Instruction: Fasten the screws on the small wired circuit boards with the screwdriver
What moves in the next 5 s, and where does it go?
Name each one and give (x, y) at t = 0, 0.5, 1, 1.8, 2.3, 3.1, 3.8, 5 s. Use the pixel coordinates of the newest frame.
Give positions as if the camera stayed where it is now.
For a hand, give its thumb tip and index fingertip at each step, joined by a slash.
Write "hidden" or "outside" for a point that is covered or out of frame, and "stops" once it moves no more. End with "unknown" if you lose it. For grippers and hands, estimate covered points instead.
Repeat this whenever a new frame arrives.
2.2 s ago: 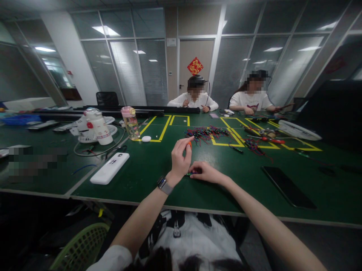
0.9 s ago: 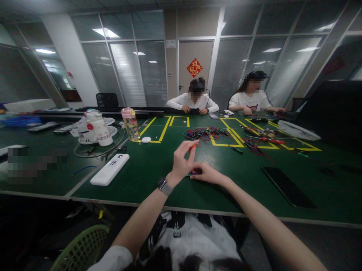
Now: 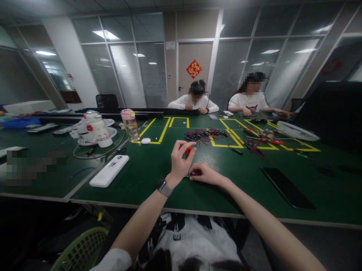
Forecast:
left hand: (194, 147)/(196, 144) (196, 149)/(196, 145) (194, 149)/(195, 144) (188, 147)/(195, 141) (192, 148)/(196, 143) (192, 146)/(199, 143) (200, 153)/(198, 151) (195, 148)/(199, 146)
right hand: (190, 179)/(189, 176) (190, 179)/(189, 177) (190, 179)/(189, 176) (188, 179)/(188, 176) (189, 178)/(189, 177) (186, 160)/(193, 157) (186, 164)/(188, 158) (188, 162)/(189, 160)

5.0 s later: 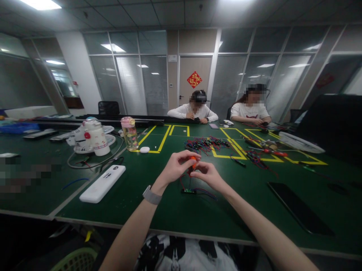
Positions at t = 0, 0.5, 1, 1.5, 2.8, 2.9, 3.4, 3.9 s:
right hand: (189, 176)/(191, 173) (190, 175)/(190, 173) (187, 175)/(189, 172) (189, 197)/(188, 184) (191, 195)/(191, 192) stops

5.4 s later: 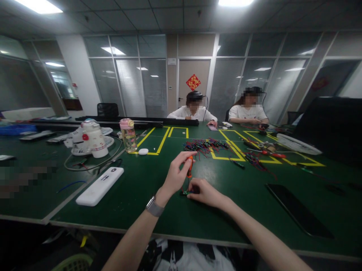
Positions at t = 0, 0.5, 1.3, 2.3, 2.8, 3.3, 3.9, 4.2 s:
left hand: (192, 159)/(198, 154) (193, 160)/(198, 155) (194, 163)/(196, 157) (194, 161)/(195, 154) (193, 159)/(200, 156) (200, 163)/(198, 163) (196, 161)/(201, 159) (198, 161)/(199, 160)
right hand: (190, 197)/(190, 194) (189, 197)/(190, 194) (204, 210)/(194, 198) unknown

